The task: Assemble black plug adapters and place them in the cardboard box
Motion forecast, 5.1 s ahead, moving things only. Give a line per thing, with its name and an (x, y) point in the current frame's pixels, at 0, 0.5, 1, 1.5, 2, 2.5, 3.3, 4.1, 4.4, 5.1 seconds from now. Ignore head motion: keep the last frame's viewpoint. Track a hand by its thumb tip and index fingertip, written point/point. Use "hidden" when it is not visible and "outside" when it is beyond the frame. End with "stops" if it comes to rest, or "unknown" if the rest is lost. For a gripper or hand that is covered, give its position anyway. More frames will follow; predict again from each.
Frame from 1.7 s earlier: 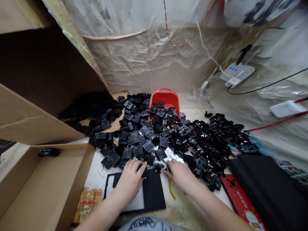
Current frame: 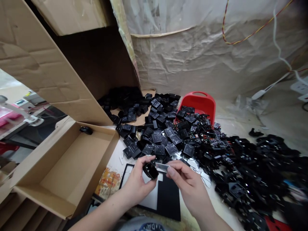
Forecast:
black adapter casing: (151, 170) (149, 171) (150, 174) (145, 170) (150, 172) (139, 179) (144, 179) (142, 178) (147, 180) (151, 174)
small circuit board: hidden hidden hidden (200, 132) (165, 166) (152, 173) (157, 174) (155, 172) (161, 175) (163, 173)
left hand: (153, 177)/(152, 159) (151, 177)/(152, 163) (152, 178)/(155, 167) (154, 173)/(154, 167) (166, 170)/(163, 166) (152, 179)/(152, 175) (159, 184)/(160, 174) (157, 178)/(158, 171) (160, 179)/(162, 172) (153, 185)/(155, 163)
right hand: (170, 168)/(166, 170) (158, 175)/(154, 179) (169, 163)/(168, 162) (200, 136)/(195, 137) (172, 165)/(170, 159) unknown

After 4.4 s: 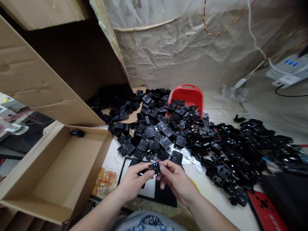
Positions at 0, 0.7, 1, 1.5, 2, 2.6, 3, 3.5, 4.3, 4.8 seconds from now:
black adapter casing: (143, 175) (146, 168) (148, 170) (148, 171) (158, 180) (153, 166) (145, 167) (146, 168) (147, 174) (81, 139)
black plug cap with prongs: hidden hidden hidden hidden hidden (197, 151) (156, 162) (154, 166) (151, 173) hidden
left hand: (154, 172)/(156, 164) (148, 178)/(149, 157) (150, 177)/(152, 162) (151, 177)/(152, 162) (154, 182)/(161, 173) (161, 171)/(159, 159) (157, 168)/(154, 164) (149, 174)/(153, 159) (143, 184)/(151, 162) (83, 142)/(79, 135)
right hand: (162, 165)/(159, 165) (162, 163)/(164, 170) (158, 164)/(161, 171) (155, 166)/(157, 174) (159, 179)/(153, 165) (194, 150)/(194, 152) (162, 166)/(156, 158) (160, 165)/(150, 158) (153, 175)/(143, 166) unknown

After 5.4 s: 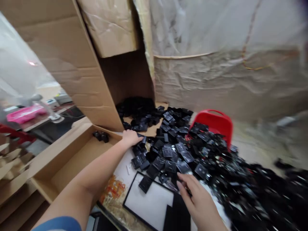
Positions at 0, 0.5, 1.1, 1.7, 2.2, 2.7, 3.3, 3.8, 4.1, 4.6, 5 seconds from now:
black adapter casing: (141, 139) (142, 141) (162, 184) (182, 177) (173, 170) (157, 188) (157, 192) (157, 193) (159, 196) (160, 192) (157, 187)
small circuit board: hidden (217, 156) (225, 160) (195, 172) (204, 168) (170, 187) (173, 189) (174, 186) (178, 199) (185, 201) (178, 201)
left hand: (143, 138)/(137, 136) (151, 145)/(148, 139) (168, 193)/(168, 178) (192, 180)/(191, 175) (186, 172)/(182, 162) (171, 192)/(169, 188) (173, 198)/(171, 192) (172, 197)/(172, 191) (173, 203)/(177, 200) (167, 197)/(163, 187) (157, 200)/(166, 177)
right hand: (183, 185)/(178, 177) (218, 157)/(213, 156) (218, 158)/(220, 157) (199, 176)/(194, 165) (201, 168)/(198, 169) (177, 213)/(171, 212) (178, 196)/(176, 195) (177, 192)/(182, 196) (186, 198)/(182, 200) (188, 199)/(189, 208) (181, 200)/(182, 209)

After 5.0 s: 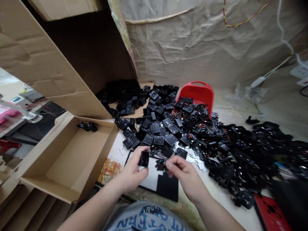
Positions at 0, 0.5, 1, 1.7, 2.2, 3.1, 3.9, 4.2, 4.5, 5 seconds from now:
black adapter casing: (144, 158) (147, 155) (158, 160) (154, 161) (154, 160) (148, 165) (153, 164) (154, 165) (154, 164) (162, 175)
small circuit board: (161, 165) (162, 179) (162, 179) (162, 179) (162, 179) (162, 163) (163, 162) (162, 163) (160, 162) hidden
small silver metal plate: hidden (194, 155) (183, 152) (160, 161) hidden hidden hidden hidden hidden hidden
left hand: (144, 169)/(150, 149) (147, 159)/(147, 149) (162, 168)/(159, 154) (154, 168)/(158, 152) (154, 167)/(156, 150) (159, 174)/(159, 157) (154, 173)/(160, 157) (157, 172)/(160, 157) (157, 172)/(159, 156) (158, 178)/(168, 168)
right hand: (164, 164)/(166, 170) (195, 153)/(193, 157) (186, 155)/(187, 158) (163, 163)/(157, 166) (162, 164)/(163, 158) (169, 161)/(169, 166) (169, 159)/(170, 165) (167, 159)/(167, 165) (165, 160)/(165, 166) (163, 173)/(155, 156)

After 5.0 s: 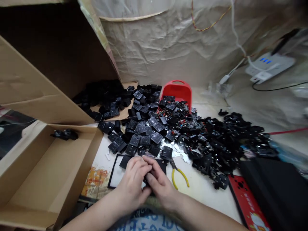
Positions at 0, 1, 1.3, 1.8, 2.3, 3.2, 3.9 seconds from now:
black adapter casing: (148, 176) (149, 162) (141, 162) (143, 165) (143, 167) (138, 180) (96, 147)
black plug cap with prongs: hidden (158, 156) (152, 161) (148, 162) (149, 165) (145, 176) hidden
left hand: (145, 180)/(153, 168) (155, 162)/(155, 154) (150, 161)/(151, 160) (148, 160)/(151, 161) (144, 175)/(151, 157) (137, 189)/(141, 157) (99, 154)/(98, 142)
right hand: (148, 174)/(141, 158) (160, 153)/(158, 152) (156, 155)/(153, 155) (155, 164)/(147, 157) (157, 167)/(146, 158) (149, 176)/(135, 167) (136, 162)/(134, 150)

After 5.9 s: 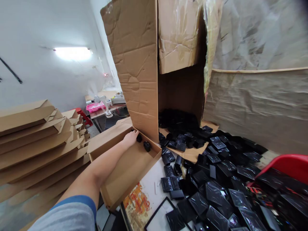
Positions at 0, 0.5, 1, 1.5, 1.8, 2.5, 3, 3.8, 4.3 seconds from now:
black adapter casing: (139, 137) (136, 132) stops
black adapter casing: hidden (167, 157) (169, 158) (163, 160) (147, 192) outside outside (206, 226) (203, 227)
left hand: (140, 138)/(140, 134) (148, 147)/(147, 141) (162, 157)/(167, 152) (170, 169)/(167, 162) (152, 201)/(156, 188) outside outside/(234, 230) outside/(221, 218) outside/(223, 227)

